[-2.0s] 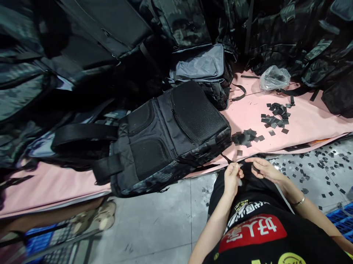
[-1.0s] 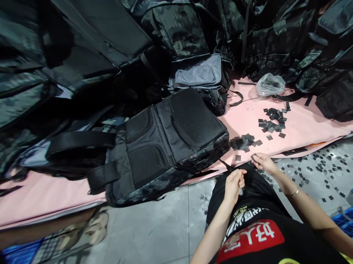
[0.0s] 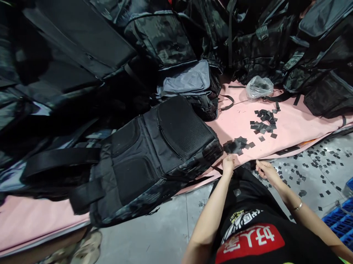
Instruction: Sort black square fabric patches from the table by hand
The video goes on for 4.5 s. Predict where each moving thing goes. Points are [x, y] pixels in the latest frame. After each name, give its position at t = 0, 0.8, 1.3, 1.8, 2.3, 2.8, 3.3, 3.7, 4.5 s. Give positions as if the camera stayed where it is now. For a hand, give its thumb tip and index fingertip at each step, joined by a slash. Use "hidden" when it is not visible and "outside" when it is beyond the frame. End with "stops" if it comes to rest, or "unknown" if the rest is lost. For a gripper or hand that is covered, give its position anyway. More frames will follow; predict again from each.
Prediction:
wad of clear backing films: [235, 188] [238, 191] hidden hidden hidden [229, 198] [230, 200] [228, 197] [226, 193]
left hand: [237, 150]/[237, 155] [241, 173]/[241, 176] [243, 174]/[242, 176] [237, 157]/[239, 159] [238, 170]/[240, 173] [231, 182]/[227, 185] [230, 180]/[231, 183] [239, 168]/[240, 174] [224, 177]/[221, 175]
right hand: [257, 160]/[258, 169] [250, 166]/[249, 171] [244, 169]/[248, 178] [257, 163]/[257, 168] [247, 164]/[244, 176] [246, 162]/[250, 169] [238, 143]/[238, 150] [240, 162]/[236, 169] [229, 157]/[227, 157]

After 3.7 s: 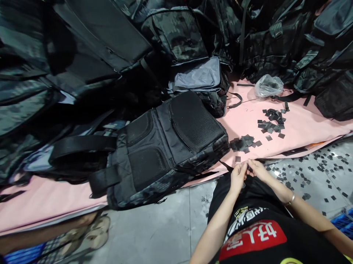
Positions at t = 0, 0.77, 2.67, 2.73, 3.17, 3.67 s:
wad of clear backing films: [235, 192] [232, 188] hidden hidden hidden [224, 191]
left hand: [246, 165]/[246, 170] [231, 173]/[228, 170] unknown
right hand: [248, 159]/[243, 166] [237, 153]/[235, 154] [259, 121]/[259, 120] [262, 120]/[261, 120] unknown

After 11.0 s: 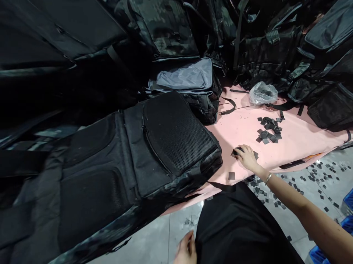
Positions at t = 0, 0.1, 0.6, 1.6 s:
clear plastic bag of patches: [263, 93] [263, 93] [263, 93] [230, 112]
left hand: [192, 236]/[194, 232] [204, 221]/[206, 215] [232, 159]/[233, 160] [230, 159]/[233, 160]
right hand: [237, 155]/[235, 149] [238, 155]/[235, 149] [241, 144]/[239, 139] [232, 133]/[226, 126]

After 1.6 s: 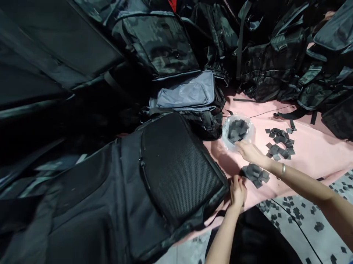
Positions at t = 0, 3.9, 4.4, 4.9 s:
clear plastic bag of patches: [238, 132] hidden [239, 150] [237, 147]

